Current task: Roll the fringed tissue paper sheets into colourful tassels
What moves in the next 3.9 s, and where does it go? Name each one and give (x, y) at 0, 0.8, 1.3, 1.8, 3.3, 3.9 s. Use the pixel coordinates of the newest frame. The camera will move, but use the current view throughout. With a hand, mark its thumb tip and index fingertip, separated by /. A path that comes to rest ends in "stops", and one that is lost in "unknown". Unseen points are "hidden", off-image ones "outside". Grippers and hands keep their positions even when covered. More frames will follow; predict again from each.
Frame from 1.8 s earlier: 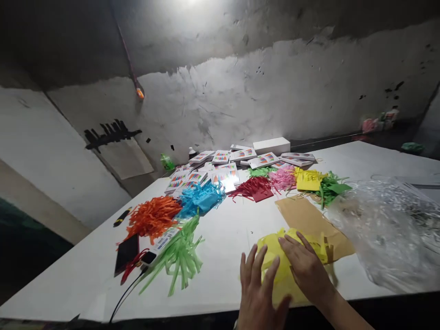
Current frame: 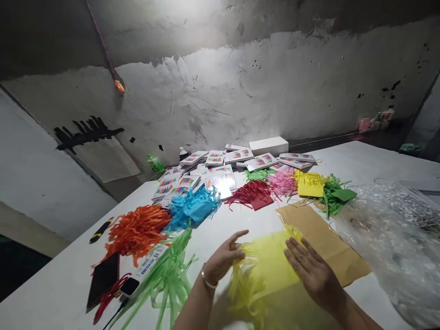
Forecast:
yellow fringed tissue paper sheet: (268, 266) (270, 285) (267, 289) (268, 289) (269, 278) (265, 275)
left hand: (247, 253)/(249, 232) (257, 306)/(264, 305) (248, 309)/(257, 307) (266, 320)/(272, 323) (255, 268)/(255, 275) (263, 287)/(265, 288)
right hand: (303, 265)/(283, 252) (311, 298)/(291, 285) (295, 308)/(281, 299) (297, 310)/(282, 301) (284, 268)/(283, 274) (275, 290)/(269, 290)

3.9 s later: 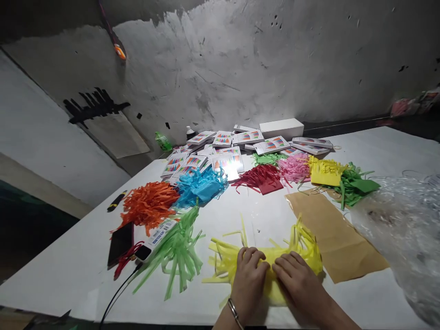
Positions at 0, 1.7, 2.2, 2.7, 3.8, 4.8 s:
yellow fringed tissue paper sheet: (271, 258) hidden hidden (270, 262) (269, 264) (268, 270)

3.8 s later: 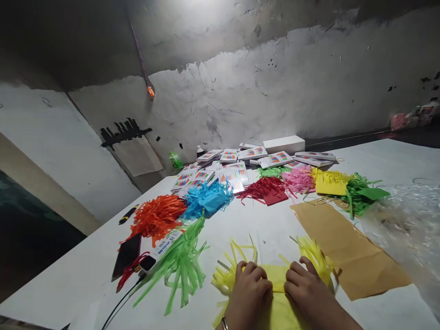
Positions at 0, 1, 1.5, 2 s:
left hand: (273, 288)/(272, 295) (263, 294)/(268, 291) unknown

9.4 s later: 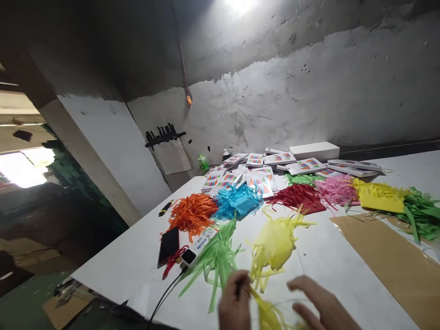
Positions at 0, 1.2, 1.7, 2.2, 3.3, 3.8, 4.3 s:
yellow fringed tissue paper sheet: (265, 310) (218, 228) stops
yellow fringed tissue paper sheet: (276, 243) (286, 244) (356, 297) (371, 327) (355, 329) outside (350, 326)
left hand: (233, 270)/(233, 266) (273, 243)/(281, 240) (334, 310)/(344, 307) outside outside outside outside/(321, 320)
right hand: (297, 285)/(287, 271) (316, 249)/(293, 232) (377, 314)/(353, 306) unknown

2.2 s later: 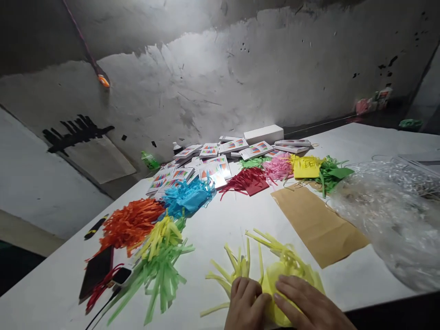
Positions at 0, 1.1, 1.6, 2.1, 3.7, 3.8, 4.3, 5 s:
yellow fringed tissue paper sheet: (274, 286) (260, 295) (262, 294) (257, 293) hidden (255, 279) (263, 272) (255, 283)
left hand: (261, 296)/(268, 301) (255, 319)/(257, 320) (253, 314)/(259, 323) (252, 321)/(249, 292) unknown

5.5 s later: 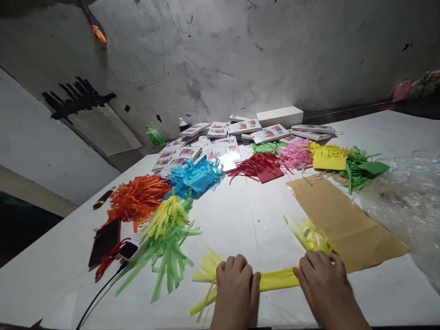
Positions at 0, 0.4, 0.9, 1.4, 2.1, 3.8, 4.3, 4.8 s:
yellow fringed tissue paper sheet: (277, 279) (275, 280) (278, 279) (273, 284) (269, 288) (308, 295) (375, 266) (424, 246)
left hand: (253, 271)/(254, 282) (264, 279)/(267, 277) (256, 281)/(261, 290) (259, 279)/(264, 287) (266, 281)/(267, 292) (315, 300)/(302, 296) unknown
right hand: (299, 264)/(299, 271) (288, 280)/(285, 289) (303, 269)/(301, 280) (288, 276)/(286, 286) (283, 285)/(277, 293) (315, 296)/(305, 290) unknown

